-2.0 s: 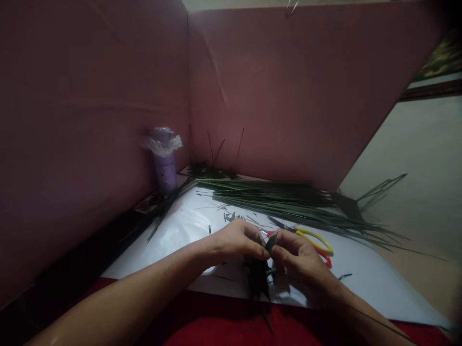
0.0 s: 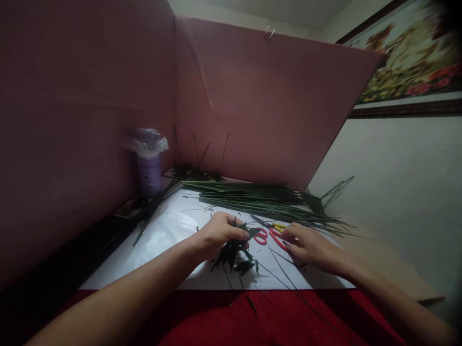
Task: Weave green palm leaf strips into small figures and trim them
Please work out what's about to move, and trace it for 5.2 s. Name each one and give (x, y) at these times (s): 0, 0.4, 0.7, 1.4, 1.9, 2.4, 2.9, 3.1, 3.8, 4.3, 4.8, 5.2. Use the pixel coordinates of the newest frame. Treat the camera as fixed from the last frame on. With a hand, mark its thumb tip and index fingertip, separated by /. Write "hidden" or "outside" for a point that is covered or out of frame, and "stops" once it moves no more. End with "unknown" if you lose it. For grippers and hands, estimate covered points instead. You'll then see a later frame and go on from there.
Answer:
woven green palm leaf figure: (235, 246) (233, 245) (231, 244) (224, 238) (225, 241) stops
small red scissors: (258, 235) (258, 235) (259, 237) (278, 245) (275, 246) (275, 247) (275, 247) (273, 247) stops
left hand: (252, 237)/(248, 238) (249, 234)/(246, 236) (247, 236)/(245, 237) (240, 232)/(238, 231) (240, 238)/(238, 235) (242, 239)/(238, 236) (243, 240)/(238, 237) stops
right hand: (288, 241)/(284, 243) (277, 236)/(271, 238) (265, 238)/(259, 239) (276, 260)/(275, 249) (272, 260)/(270, 251) (269, 261)/(268, 252) (270, 262)/(268, 254) (269, 261)/(267, 255) (267, 261)/(265, 255) (268, 262)/(267, 253) (271, 260)/(266, 254) (272, 259)/(266, 254)

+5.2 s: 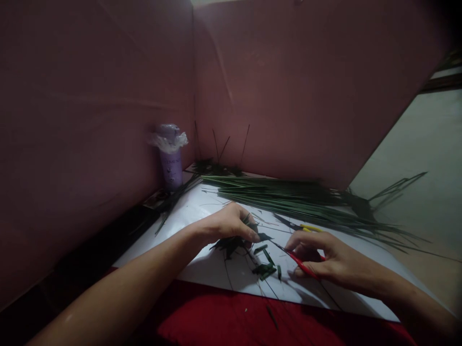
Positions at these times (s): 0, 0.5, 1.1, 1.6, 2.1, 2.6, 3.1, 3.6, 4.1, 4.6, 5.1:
woven green palm leaf figure: (238, 241) (238, 241) (238, 244) (237, 244) (238, 245) (237, 245) (237, 246) (238, 246) (236, 239) (240, 236) (243, 231)
small red scissors: (293, 257) (293, 257) (288, 258) (289, 258) (286, 258) (285, 258) (286, 258) (286, 258) (293, 250) (278, 241) (276, 242)
left hand: (261, 241)/(255, 239) (259, 242)/(255, 239) (259, 244)/(255, 241) (257, 244)/(255, 242) (258, 246)/(255, 243) (258, 247)/(255, 242) (258, 247)/(257, 244) (258, 247)/(256, 244) (254, 232)/(253, 232) (250, 225)/(250, 223) (252, 213)/(245, 214)
right hand: (297, 266)/(289, 259) (296, 266)/(291, 261) (290, 270)/(288, 262) (291, 266)/(288, 262) (288, 267)/(287, 265) (287, 265)/(285, 263) (288, 264)/(285, 263) (289, 266)/(287, 263) (293, 256)/(291, 253) (292, 238)/(283, 239) (266, 229)/(249, 212)

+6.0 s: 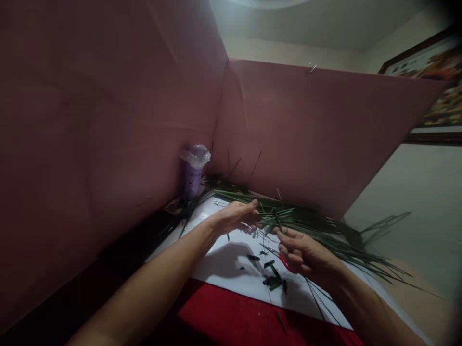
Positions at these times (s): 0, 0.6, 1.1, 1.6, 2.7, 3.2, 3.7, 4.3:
woven green palm leaf figure: (274, 218) (269, 222) (265, 226) (267, 225) (263, 221) (264, 224) (266, 230) (270, 238)
small red scissors: (282, 257) (282, 257) (282, 257) (282, 257) (284, 257) (304, 257) (338, 270) (281, 260)
left hand: (258, 201)/(260, 218) (260, 210)/(258, 221) (265, 223)/(260, 225) (263, 220)/(255, 223) (259, 218)/(254, 218) (259, 221)/(253, 219) (259, 228)/(256, 222) (264, 237)/(263, 226)
right hand: (277, 233)/(276, 234) (269, 237)/(270, 237) (266, 242)/(263, 243) (290, 244)/(285, 247) (297, 254)/(291, 255) (316, 265)/(309, 262) (336, 265)/(331, 260) (270, 255)/(278, 252)

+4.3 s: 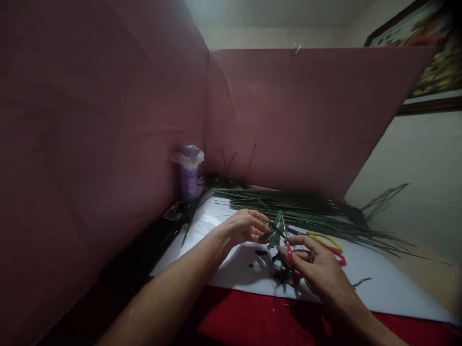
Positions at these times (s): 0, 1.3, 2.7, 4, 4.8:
woven green palm leaf figure: (276, 233) (271, 226) (272, 223) (273, 223) (275, 228)
small red scissors: (290, 255) (300, 288) (308, 270) (317, 283) (313, 286)
left hand: (269, 232)/(267, 221) (274, 230)/(265, 224) (276, 234)/(271, 226) (284, 242)/(278, 231) (285, 246)/(279, 238)
right hand: (278, 250)/(286, 246) (292, 285)/(291, 287) (296, 266)/(301, 260) (306, 281)/(310, 279) (306, 285)/(308, 286)

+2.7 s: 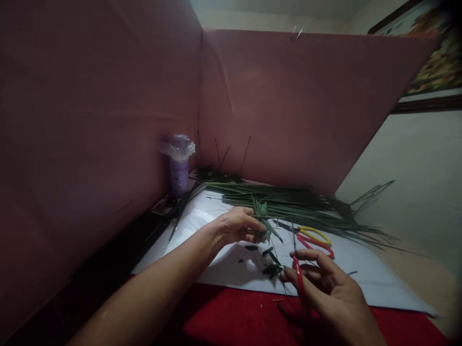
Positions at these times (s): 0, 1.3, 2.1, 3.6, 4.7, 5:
woven green palm leaf figure: (263, 219) (264, 219) (266, 224) (268, 226) stops
small red scissors: (297, 267) (306, 281) (301, 283) (303, 280) (299, 278) (299, 279)
left hand: (266, 230)/(262, 222) (274, 238)/(268, 227) (274, 242)/(269, 234) (272, 236)/(268, 234) (273, 240)/(270, 238) (273, 242)/(271, 239)
right hand: (285, 264)/(291, 257) (295, 279)/(298, 276) (294, 283)/(296, 283) (295, 281)/(298, 282) (290, 281)/(296, 283) (291, 278)/(295, 284)

